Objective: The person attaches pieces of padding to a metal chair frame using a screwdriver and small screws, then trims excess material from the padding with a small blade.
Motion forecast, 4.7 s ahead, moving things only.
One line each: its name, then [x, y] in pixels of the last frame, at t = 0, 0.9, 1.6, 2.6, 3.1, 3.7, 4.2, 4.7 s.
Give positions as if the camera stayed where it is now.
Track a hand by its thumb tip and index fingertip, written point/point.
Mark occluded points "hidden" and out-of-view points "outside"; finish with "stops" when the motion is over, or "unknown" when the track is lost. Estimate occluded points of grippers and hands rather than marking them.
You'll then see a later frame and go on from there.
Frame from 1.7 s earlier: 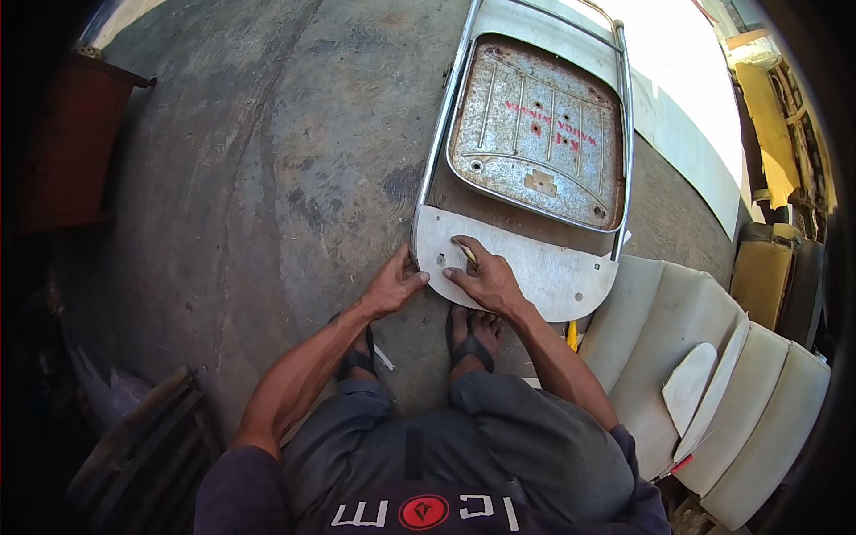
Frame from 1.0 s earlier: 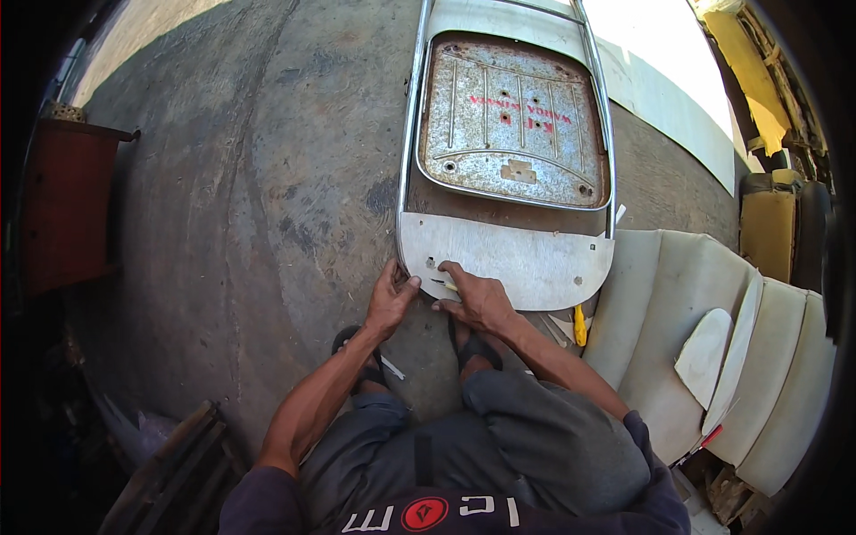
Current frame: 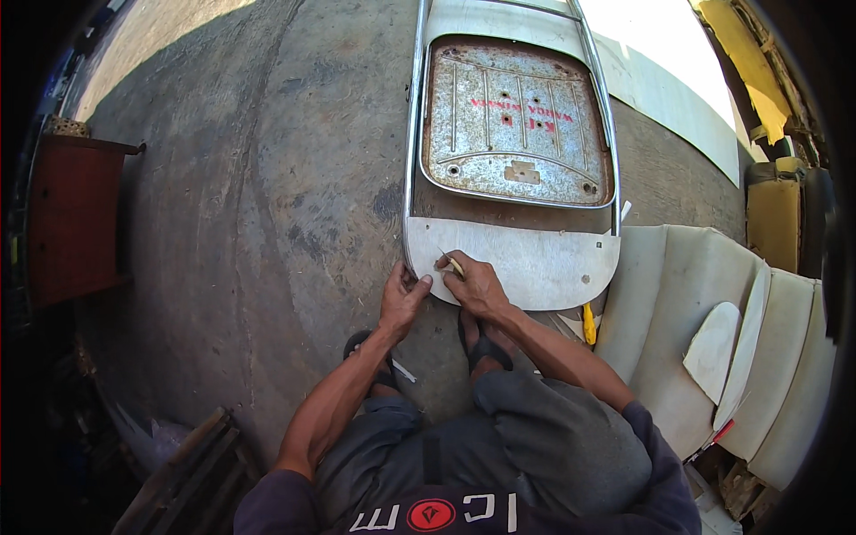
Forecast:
cream utility knife: [453, 265] [455, 280] [486, 256] [506, 261] stops
left hand: [428, 279]/[420, 259] [434, 270]/[437, 265] [440, 275]/[440, 271] [437, 276]/[436, 269] stops
right hand: [445, 276]/[443, 263] [436, 301]/[456, 280] [480, 267]/[475, 272] [494, 268]/[499, 262] stops

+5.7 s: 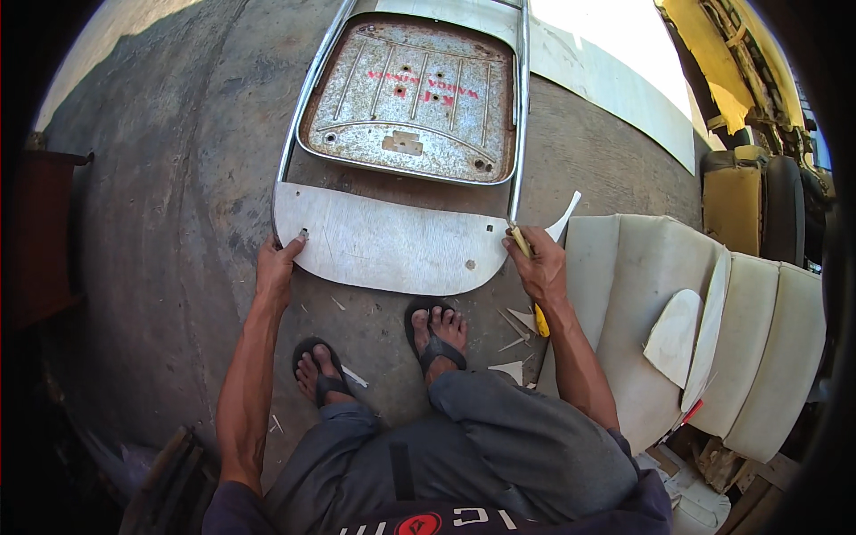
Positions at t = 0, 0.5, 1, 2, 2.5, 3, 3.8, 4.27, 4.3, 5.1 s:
cream utility knife: [519, 239] [511, 231] [545, 247] [531, 245] [532, 245] [532, 244] [529, 243] [519, 236] [519, 236] [526, 230]
left hand: [303, 240]/[296, 231] [469, 265]/[469, 234] [449, 198]/[445, 192] [487, 232]/[489, 226] [487, 234]/[489, 228] [485, 233]/[488, 228] [485, 226]/[488, 226] [488, 229]/[490, 225] stops
right hand: [508, 242]/[513, 231] [509, 236]/[510, 220] [531, 247]/[532, 240] [518, 246]/[517, 242] [519, 244]/[518, 241] [519, 243]/[517, 242] [516, 241]/[517, 240] [493, 236]/[504, 232] stops

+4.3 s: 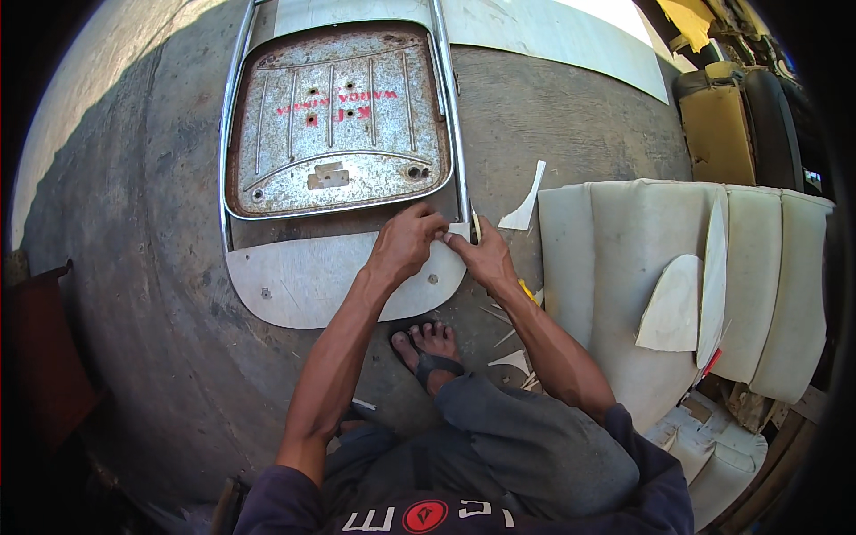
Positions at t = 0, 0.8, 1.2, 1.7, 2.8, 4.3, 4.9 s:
white plywood backrest panel: [342, 278] [344, 278] [349, 276] [345, 279] [320, 276] stops
cream utility knife: [476, 227] [480, 221] [483, 219] [491, 233] [451, 249] [439, 249] [435, 253]
left hand: [438, 232]/[439, 227] [443, 234]/[440, 224] [448, 234]/[446, 225] [445, 236]/[447, 222] [447, 275]/[424, 232] [442, 263]/[422, 237] [439, 260]/[422, 237]
right hand: [446, 236]/[460, 226] [447, 231]/[456, 228] [450, 230]/[460, 230] [477, 241]/[483, 239] [461, 255]/[469, 243] [446, 254]/[457, 241] [448, 254]/[447, 239]

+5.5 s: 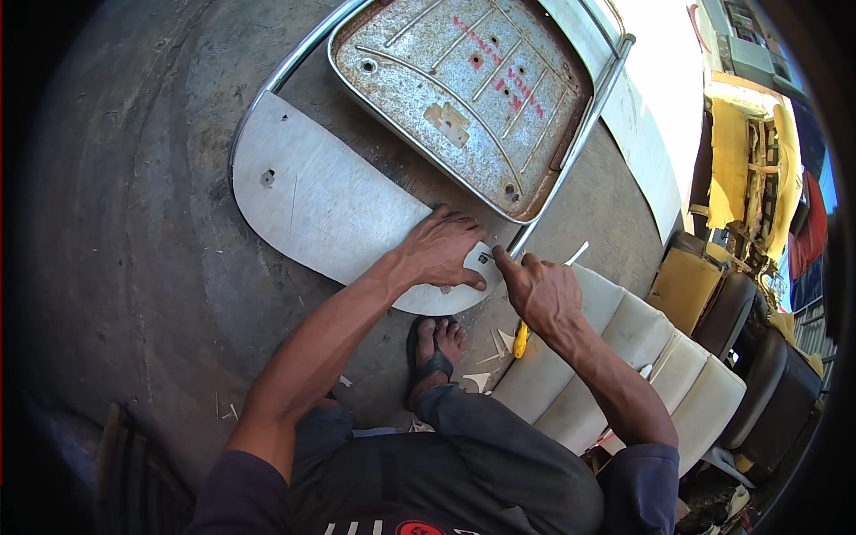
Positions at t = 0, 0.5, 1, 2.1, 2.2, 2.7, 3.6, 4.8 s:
metal folding chair: [451, 118] [458, 118] [463, 114] [456, 100] stops
white plywood backrest panel: [345, 211] [353, 210] [361, 209] [372, 225] [373, 224] [368, 228] stops
cream utility knife: [492, 255] [493, 258] [493, 251] [510, 306] [511, 307] [517, 312] [523, 307] [523, 307]
left hand: [478, 289]/[475, 241] [475, 290]/[476, 242] [477, 288]/[479, 241] [474, 257]/[478, 248] [472, 256]/[476, 247] [468, 250]/[466, 242] [459, 244]/[458, 235] [456, 248]/[457, 234]
right hand: [515, 275]/[503, 250] [514, 284]/[498, 250] [507, 250]/[509, 248] [503, 314]/[500, 309] [503, 315]/[500, 309] [507, 315]/[502, 308] [505, 282]/[518, 255] [467, 244]/[480, 241]

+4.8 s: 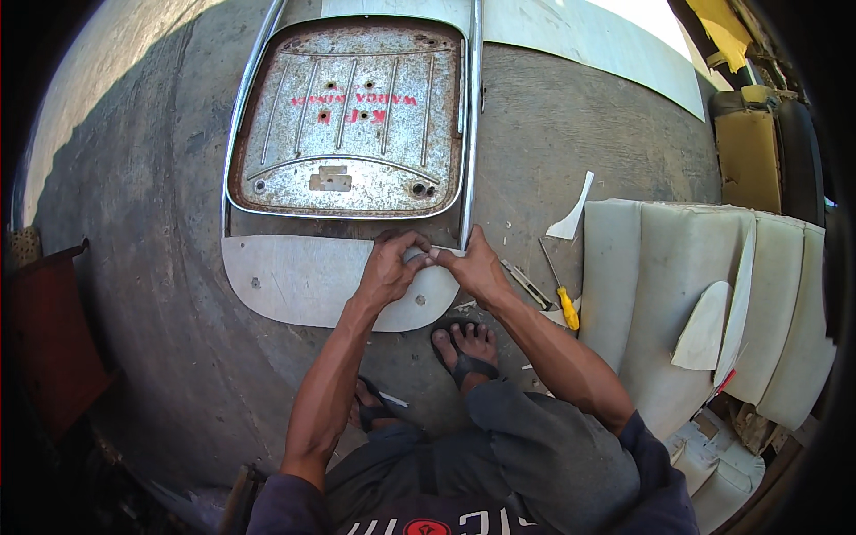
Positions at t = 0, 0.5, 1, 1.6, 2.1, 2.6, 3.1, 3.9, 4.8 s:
metal folding chair: [344, 142] [346, 148] [346, 146] [340, 148] [340, 133] [421, 97] [427, 115] [277, 97] [215, 106]
left hand: [427, 259]/[424, 246] [442, 258]/[440, 243] [434, 250]/[440, 236] [440, 334]/[423, 282] [414, 297]/[415, 244] [415, 326]/[384, 255] [383, 369]/[322, 259] [276, 396]/[219, 299] [192, 379]/[163, 325]
right hand: [433, 250]/[461, 237] [446, 247]/[479, 238] [450, 249]/[465, 243] [480, 248]/[485, 245] [524, 365]/[524, 360] [543, 367]/[543, 360] [528, 375]/[531, 368] [504, 305]/[502, 300] [361, 259]/[350, 248]

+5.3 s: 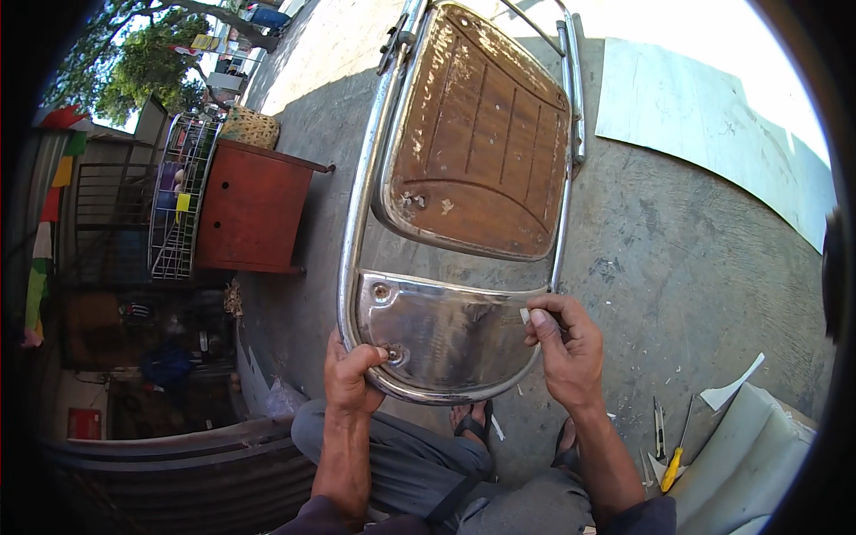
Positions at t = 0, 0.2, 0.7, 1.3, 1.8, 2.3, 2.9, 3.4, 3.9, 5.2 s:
metal folding chair: [468, 181] [467, 184] [487, 174] [636, 222] [628, 228] [629, 229] [639, 243] [644, 240] [644, 238] hidden
white plywood backrest panel: hidden hidden hidden [586, 356] [579, 347] [580, 345] [599, 369] [604, 370] [605, 370] hidden
yellow-handled screwdriver: [678, 451] [678, 451] [678, 451] [678, 451] [678, 451] [678, 451] [678, 451] [651, 464] [652, 445] hidden
small white square piece: [524, 316] [574, 326] hidden hidden hidden hidden hidden hidden hidden hidden
left hand: [379, 350]/[383, 309] [373, 353]/[374, 306] [378, 372]/[369, 316] [585, 362]/[588, 315] [500, 280]/[492, 266] [503, 276]/[496, 267] [531, 332]/[533, 316] [529, 334]/[537, 324] [516, 357]/[532, 329] unknown
right hand: [537, 316]/[531, 307] [584, 330]/[581, 324] [676, 410]/[680, 398] [679, 373]/[698, 352] [669, 371]/[700, 350] [673, 368]/[704, 348] [668, 459]/[690, 443] [639, 477]/[655, 469] [649, 429]/[654, 424] unknown

